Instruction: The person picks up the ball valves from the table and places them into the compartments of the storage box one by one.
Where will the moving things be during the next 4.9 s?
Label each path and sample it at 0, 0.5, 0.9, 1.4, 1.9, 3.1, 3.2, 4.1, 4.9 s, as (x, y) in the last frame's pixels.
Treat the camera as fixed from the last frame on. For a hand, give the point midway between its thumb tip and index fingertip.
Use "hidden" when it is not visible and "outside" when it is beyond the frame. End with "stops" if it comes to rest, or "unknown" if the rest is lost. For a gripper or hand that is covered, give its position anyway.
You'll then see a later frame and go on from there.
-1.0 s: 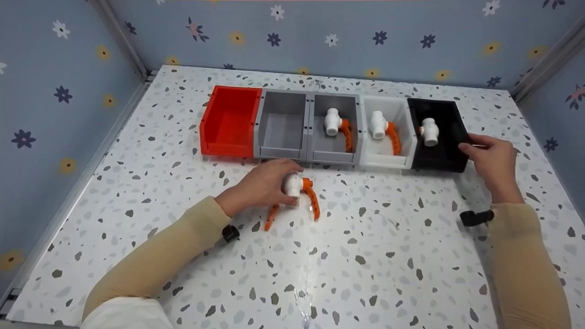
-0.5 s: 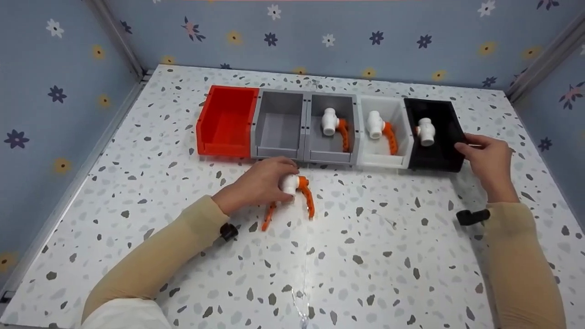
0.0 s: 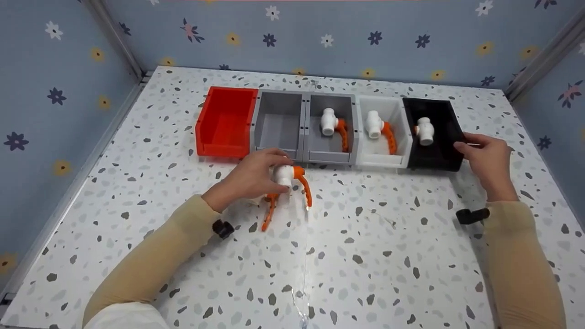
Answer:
white ball valve with orange handle: (290, 176) (283, 153) (267, 128) (269, 119) (274, 112) (288, 121) (289, 121) (291, 125) (286, 121)
left hand: (286, 173) (279, 149) (262, 126) (264, 116) (268, 108) (280, 117) (280, 118) (280, 120) (281, 123)

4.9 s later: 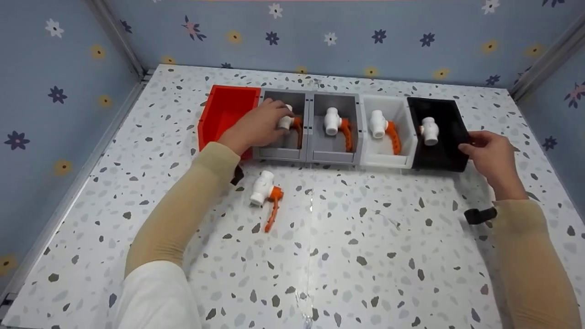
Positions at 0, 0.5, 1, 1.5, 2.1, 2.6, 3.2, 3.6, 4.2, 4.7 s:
white ball valve with orange handle: (267, 192) (267, 192) (267, 192) (267, 192) (267, 193) (264, 187) (244, 145) (227, 118) (222, 105) (238, 110)
left hand: (284, 122) (275, 134) (268, 171) (266, 194) (264, 193) (261, 187) (245, 149) (228, 117) (221, 103) (233, 111)

